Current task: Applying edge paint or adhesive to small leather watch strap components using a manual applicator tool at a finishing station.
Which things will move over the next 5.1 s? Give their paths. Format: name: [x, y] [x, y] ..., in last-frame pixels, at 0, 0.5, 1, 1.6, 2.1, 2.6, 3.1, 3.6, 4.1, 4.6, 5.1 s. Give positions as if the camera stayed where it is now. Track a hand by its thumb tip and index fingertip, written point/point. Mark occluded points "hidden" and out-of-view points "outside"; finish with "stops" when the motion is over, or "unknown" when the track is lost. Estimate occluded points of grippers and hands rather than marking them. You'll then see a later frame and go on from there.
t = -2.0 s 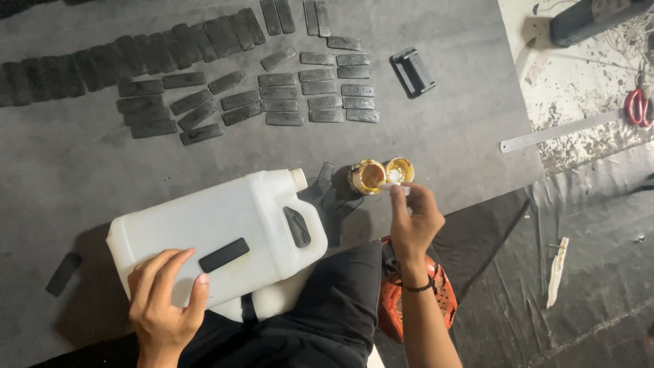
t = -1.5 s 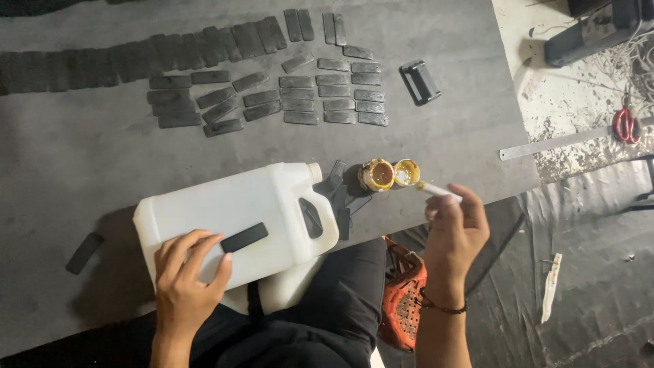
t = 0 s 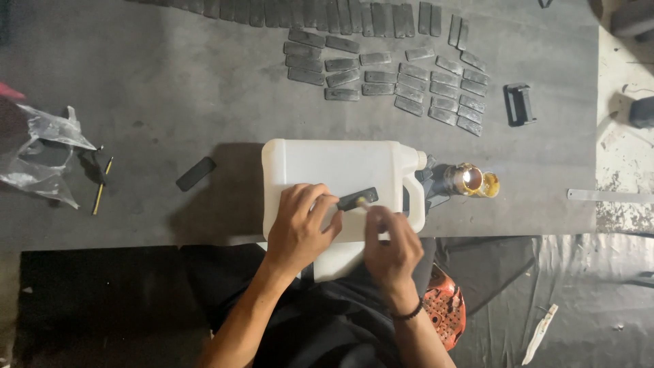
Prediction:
white applicator stick with yellow tip: [367, 208] [359, 202] [359, 208] [359, 209] [350, 215] [372, 207] [378, 199] [372, 196] [369, 207] [365, 207] [386, 205]
left hand: [340, 211]/[335, 203] [310, 212]/[321, 189] [304, 214]/[313, 187] stops
right hand: [372, 213]/[370, 211] [365, 206]/[360, 206] [366, 211]/[360, 210] [366, 212]/[360, 212] [357, 223]/[352, 220] [380, 215]/[376, 213] [384, 205]/[380, 202] [378, 201]/[373, 199] [376, 210]/[370, 210] [372, 210]/[367, 211] [395, 209]/[391, 207]

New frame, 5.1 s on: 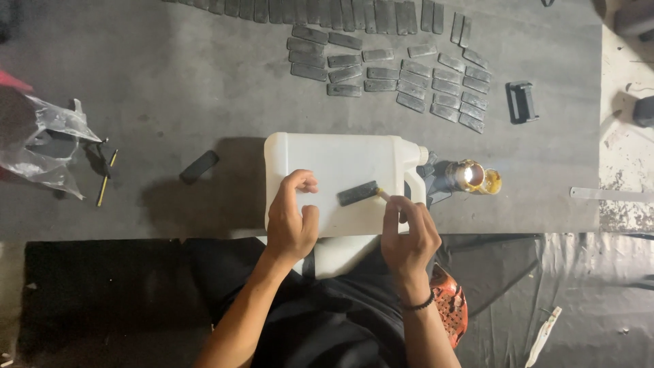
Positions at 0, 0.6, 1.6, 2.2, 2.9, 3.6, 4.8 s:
white applicator stick with yellow tip: [386, 197] [436, 191] [409, 195] [415, 193] [416, 195] [446, 199] [512, 215]
small black leather strip: [358, 193] [358, 193] [362, 190] [363, 188] [364, 187] [372, 169] [469, 137]
left hand: [304, 207]/[310, 177] [306, 205]/[314, 182] [344, 212]/[327, 192] [340, 208]/[326, 187] [348, 197]/[333, 177] [358, 176]/[344, 159] [463, 133]/[464, 125]
right hand: [395, 202]/[391, 200] [448, 200]/[446, 190] [421, 201]/[415, 191] [425, 199]/[419, 190] [427, 199]/[421, 190] [458, 203]/[450, 195] [521, 220]/[517, 214]

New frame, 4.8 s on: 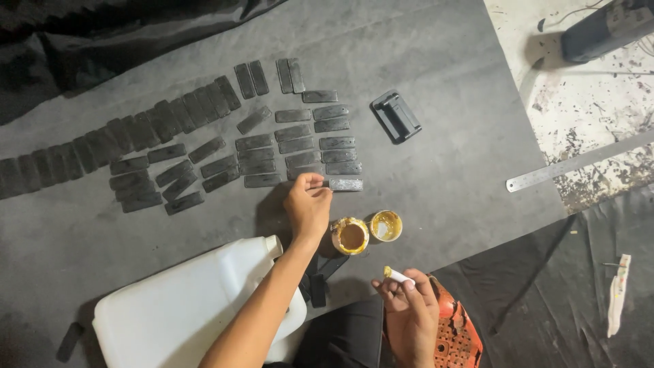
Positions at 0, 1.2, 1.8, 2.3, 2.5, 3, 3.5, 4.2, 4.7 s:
white applicator stick with yellow tip: [400, 277] [400, 284] [368, 309] [360, 347] [340, 352] outside outside [266, 352] [355, 268]
small black leather strip: [69, 341] [69, 341] [69, 341] [69, 341] [69, 341] [69, 341] [69, 341] [170, 343] [176, 346]
left hand: [327, 191]/[323, 182] [316, 195]/[314, 186] [231, 360]/[235, 366] outside outside outside outside/[38, 367] [148, 367]/[134, 363] outside/[148, 358]
right hand: [410, 282]/[406, 273] [410, 290]/[406, 281] [377, 316]/[376, 306] [370, 354]/[368, 347] [351, 362]/[349, 352] outside/[212, 365] outside [270, 366]/[274, 350] [356, 270]/[360, 267]

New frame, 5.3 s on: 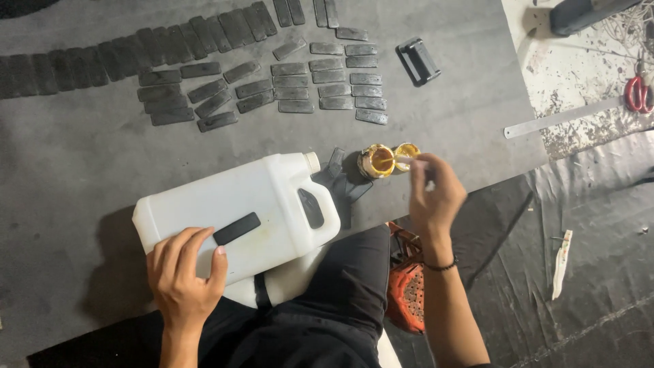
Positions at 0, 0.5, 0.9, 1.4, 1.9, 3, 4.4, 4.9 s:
white applicator stick with yellow tip: [405, 160] [395, 183] [432, 188] [231, 240] [228, 238] [215, 246] [227, 255] [210, 255]
left hand: [217, 245]/[212, 232] [210, 245]/[208, 234] [214, 247]/[210, 241] [215, 251]/[202, 243] [211, 251]/[201, 247] [171, 263]/[176, 240] [174, 259]/[183, 239] [165, 265]/[173, 237]
right hand: [416, 161]/[415, 158] [400, 182]/[397, 183] [449, 193]/[440, 187] [234, 239]/[232, 233] [232, 238]/[224, 238] [222, 246]/[212, 249] [236, 258]/[236, 248] [220, 254]/[209, 253]

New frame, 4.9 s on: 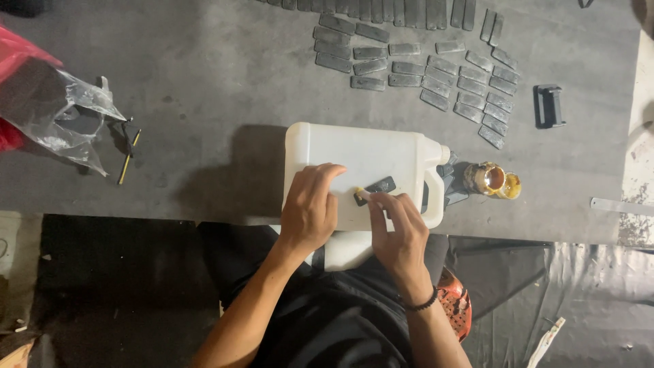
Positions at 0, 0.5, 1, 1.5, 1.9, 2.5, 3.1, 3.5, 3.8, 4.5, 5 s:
white applicator stick with yellow tip: [367, 196] [371, 214] [369, 209] [399, 193] [399, 193] [371, 204] [501, 217] [520, 196] [519, 185] [530, 190] [541, 207]
left hand: [323, 189]/[346, 167] [319, 189]/[346, 168] [340, 196]/[357, 179] [348, 196]/[359, 175] [345, 195]/[358, 174] [333, 197]/[358, 173] [337, 204]/[363, 179] [345, 203]/[360, 179] [342, 204]/[354, 178] [342, 203]/[353, 179] [352, 196]/[357, 179]
right hand: [373, 200]/[369, 194] [382, 212]/[378, 208] [376, 215]/[377, 207] [408, 197]/[405, 194] [405, 194]/[403, 190] [376, 207]/[373, 205] [506, 227]/[505, 219] [528, 199]/[524, 194] [527, 187]/[524, 188] [536, 195]/[536, 195] [549, 215]/[544, 211]

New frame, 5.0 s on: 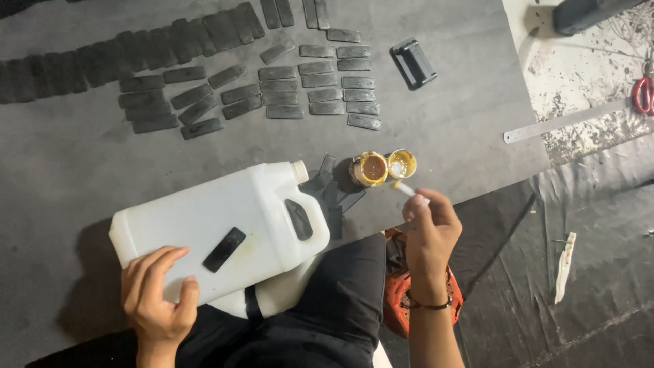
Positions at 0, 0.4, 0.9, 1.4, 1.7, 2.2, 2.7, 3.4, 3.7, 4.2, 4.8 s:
white applicator stick with yellow tip: [409, 191] [334, 218] [235, 251] [220, 248] [224, 246] [227, 239] [224, 243] [233, 255] [233, 253] [233, 255] [227, 253]
left hand: [183, 274]/[184, 253] [198, 276]/[189, 258] [203, 274]/[189, 271] [202, 273]/[186, 274] [202, 274]/[187, 273] [202, 274]/[188, 272] [201, 274]/[188, 273] [203, 274]/[190, 272] [203, 274]/[190, 272] [201, 274]/[188, 273] [188, 285]/[185, 274]
right hand: [418, 197]/[414, 194] [349, 221]/[345, 212] [241, 251]/[233, 247] [232, 248]/[220, 249] [234, 248]/[222, 247] [238, 241]/[227, 239] [235, 243]/[224, 243] [244, 257]/[233, 258] [244, 256]/[235, 258] [244, 256]/[234, 257] [236, 258]/[227, 260]

